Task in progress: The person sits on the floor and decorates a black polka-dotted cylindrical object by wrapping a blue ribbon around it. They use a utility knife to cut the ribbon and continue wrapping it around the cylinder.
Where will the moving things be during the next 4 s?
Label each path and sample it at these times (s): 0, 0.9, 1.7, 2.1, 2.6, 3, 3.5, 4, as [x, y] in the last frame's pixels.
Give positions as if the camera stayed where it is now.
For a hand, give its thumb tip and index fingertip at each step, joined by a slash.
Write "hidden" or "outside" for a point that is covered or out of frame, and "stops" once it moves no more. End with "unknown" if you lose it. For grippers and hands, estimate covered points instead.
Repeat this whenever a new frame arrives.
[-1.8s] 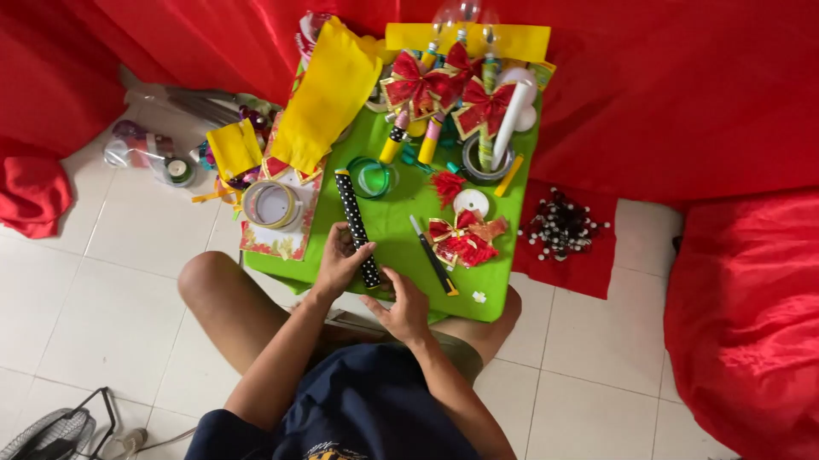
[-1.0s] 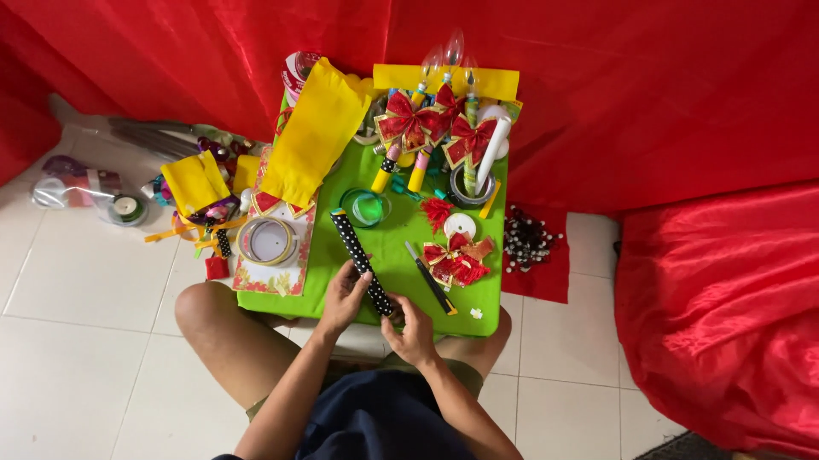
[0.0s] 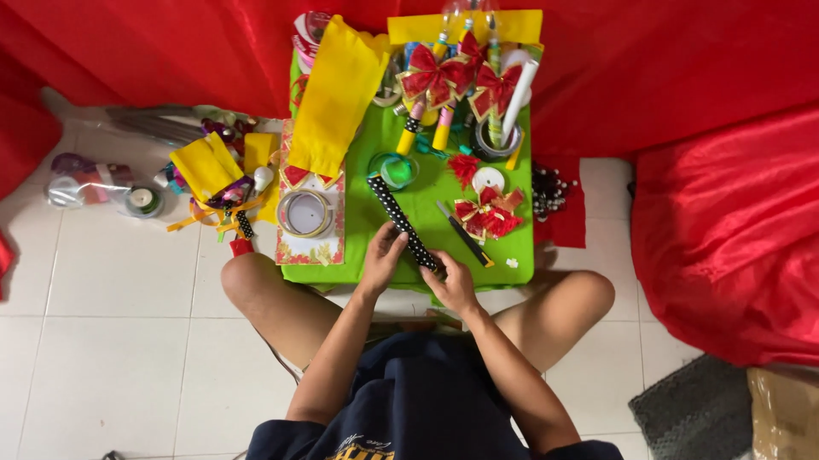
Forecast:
black polka-dotted cylinder: [404, 226] [415, 233] [444, 221] [434, 222] stops
shiny blue ribbon: [394, 170] [394, 170] [394, 170] [394, 170] [394, 172] [451, 182] [525, 175] [512, 180]
left hand: [405, 235]/[406, 221] [414, 245]/[406, 235] [414, 243]/[418, 232] [389, 240]/[391, 234] stops
right hand: [422, 268]/[425, 253] [425, 269]/[430, 254] [437, 249]/[451, 246] [421, 231]/[442, 221] [409, 193]/[404, 180] [499, 183]/[502, 171] [540, 202]/[546, 198] [521, 199]/[529, 191]

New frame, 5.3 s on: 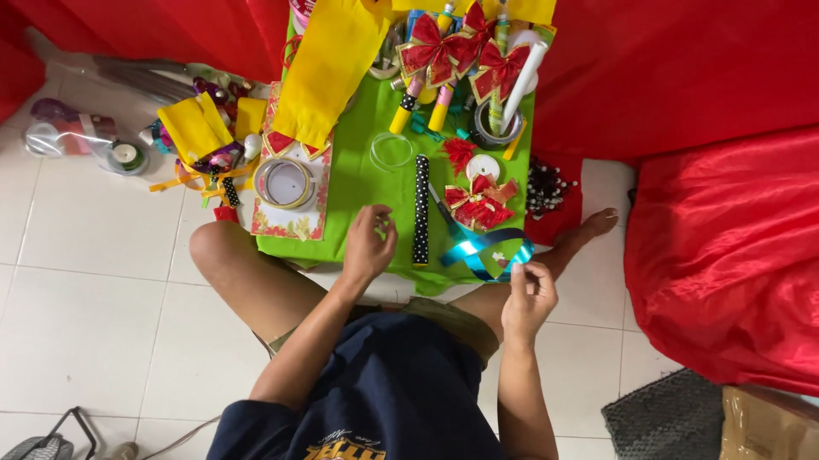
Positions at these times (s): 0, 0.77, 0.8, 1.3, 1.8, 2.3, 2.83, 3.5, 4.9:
shiny blue ribbon: [486, 252] [493, 294] [495, 295] [464, 253] [445, 238] [443, 228] [444, 229] [447, 232] [471, 218]
left hand: [389, 224]/[388, 211] [466, 298]/[477, 283] [462, 297]/[474, 283] [404, 274]/[405, 254] [385, 216]/[385, 211] [389, 202]/[382, 189] [390, 203]/[382, 192] [392, 202]/[381, 193] [445, 272]/[440, 268]
right hand: [519, 266]/[522, 268] [527, 299]/[536, 301] [536, 299]/[544, 301] [559, 261]/[565, 261] [501, 252]/[499, 244] [490, 250]/[494, 241] [491, 252]/[495, 247] [492, 253]/[495, 248] [450, 277]/[448, 249]

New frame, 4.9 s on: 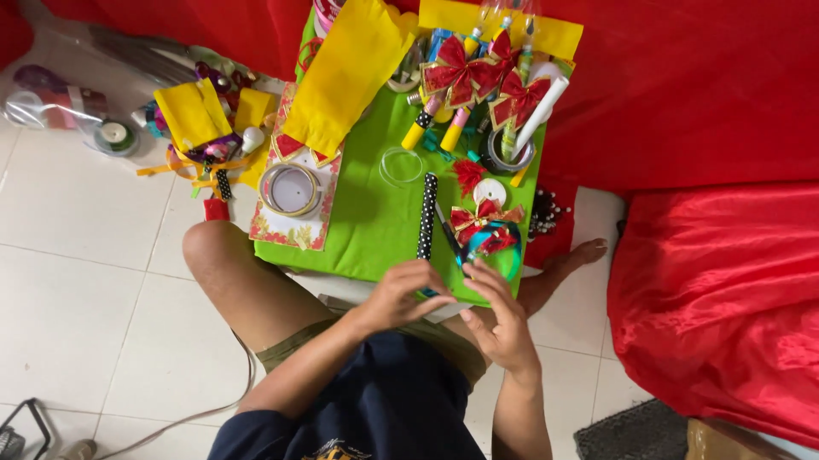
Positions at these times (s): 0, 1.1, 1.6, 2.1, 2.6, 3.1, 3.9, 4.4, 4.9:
black polka-dotted cylinder: [426, 231] [422, 240] [405, 283] [394, 284] [391, 302] [393, 304] [386, 304] [361, 238] [359, 236]
shiny blue ribbon: [486, 249] [489, 258] [453, 259] [443, 263] [439, 262] [441, 262] [435, 261] [515, 225] [512, 240]
left hand: [455, 301]/[451, 297] [431, 249]/[431, 206] [406, 298]/[408, 257] [398, 299]/[413, 258] [400, 301]/[403, 241] [405, 308]/[407, 245] [400, 307]/[398, 237] [370, 230]/[357, 184] [368, 231]/[359, 184]
right hand: [460, 306]/[461, 278] [492, 284]/[491, 277] [456, 278]/[453, 277] [448, 281]/[443, 281] [435, 278]/[437, 270] [439, 273]/[439, 266] [431, 269]/[432, 265] [520, 248]/[524, 240] [481, 284]/[484, 265]

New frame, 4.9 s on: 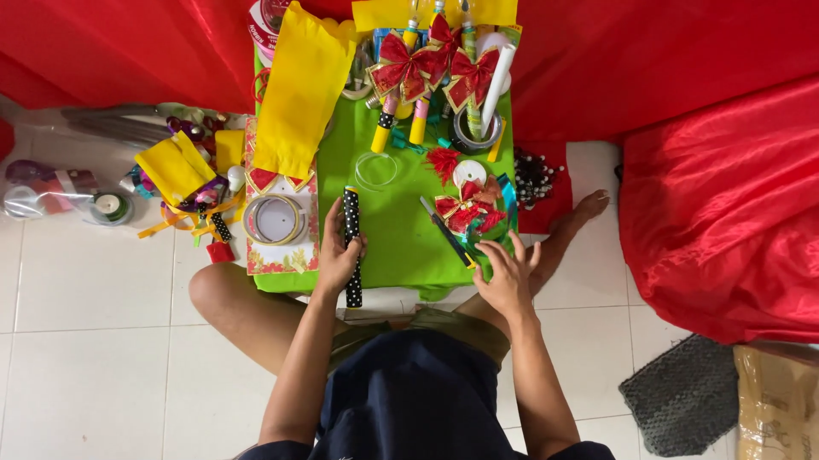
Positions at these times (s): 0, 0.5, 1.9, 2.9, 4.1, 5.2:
black polka-dotted cylinder: [352, 248] [351, 249] [346, 248] [347, 247] [374, 284] [244, 279]
shiny blue ribbon: [499, 217] [501, 212] [396, 212] [394, 218] [429, 240] [361, 260]
left hand: [357, 243]/[337, 200] [357, 244]/[336, 201] [349, 240]/[327, 201] [345, 228]/[334, 201] [381, 261]/[378, 230] [232, 241]/[222, 253]
right hand: [479, 267]/[478, 248] [486, 250]/[483, 246] [410, 248]/[409, 247] [400, 268]/[401, 255] [461, 261]/[465, 233] [465, 278]/[461, 240]

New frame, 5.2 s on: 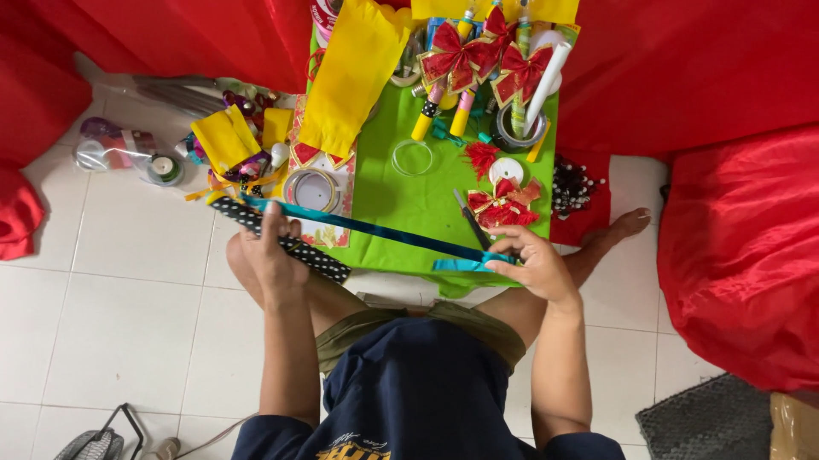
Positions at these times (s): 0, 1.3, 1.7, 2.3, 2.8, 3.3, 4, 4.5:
black polka-dotted cylinder: [279, 238] [296, 239] [380, 270] [403, 272] [415, 265] [412, 269] [412, 292] [414, 293]
shiny blue ribbon: [390, 235] [407, 191] [437, 196] [443, 221] [444, 224] [445, 224] [446, 221] [440, 230]
left hand: [272, 201]/[262, 210] [293, 200]/[281, 214] [402, 251]/[384, 239] [408, 249]/[417, 240] [426, 257]/[421, 216] [422, 259]/[421, 217] [416, 268]/[422, 229] [424, 270]/[428, 229]
right hand: [490, 267]/[491, 229] [528, 194]/[552, 182] [407, 253]/[401, 233] [451, 254]/[447, 248] [454, 250]/[449, 241] [453, 248]/[448, 240] [432, 255]/[433, 242] [436, 253]/[438, 245]

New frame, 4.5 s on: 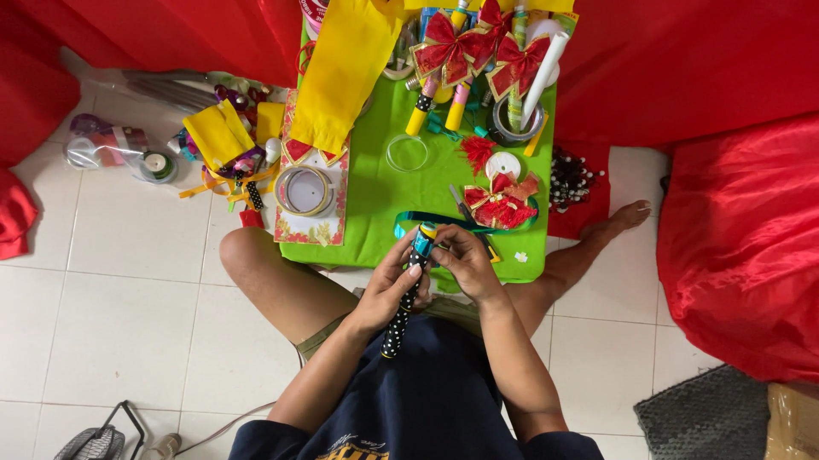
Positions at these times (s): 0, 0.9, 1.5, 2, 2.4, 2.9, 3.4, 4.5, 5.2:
black polka-dotted cylinder: [407, 291] [403, 275] [394, 270] [377, 226] [382, 214] stops
shiny blue ribbon: [433, 227] [428, 230] [429, 240] [475, 223] [466, 228] [469, 223] [472, 219] [472, 252] [449, 259]
left hand: [416, 269]/[420, 226] [410, 263]/[418, 228] [399, 249]/[397, 218] [388, 193]/[374, 176] [388, 179]/[360, 155] [415, 236]/[420, 220] [445, 262]/[452, 255] [466, 310]/[468, 295] [456, 292]/[461, 282]
right hand: [428, 250]/[431, 243] [425, 258]/[431, 250] [430, 261]/[432, 246] [495, 234]/[497, 227] [457, 256]/[459, 254] [449, 253]/[461, 237] [465, 244]/[465, 234] [483, 262]/[492, 254] [449, 299]/[455, 311]

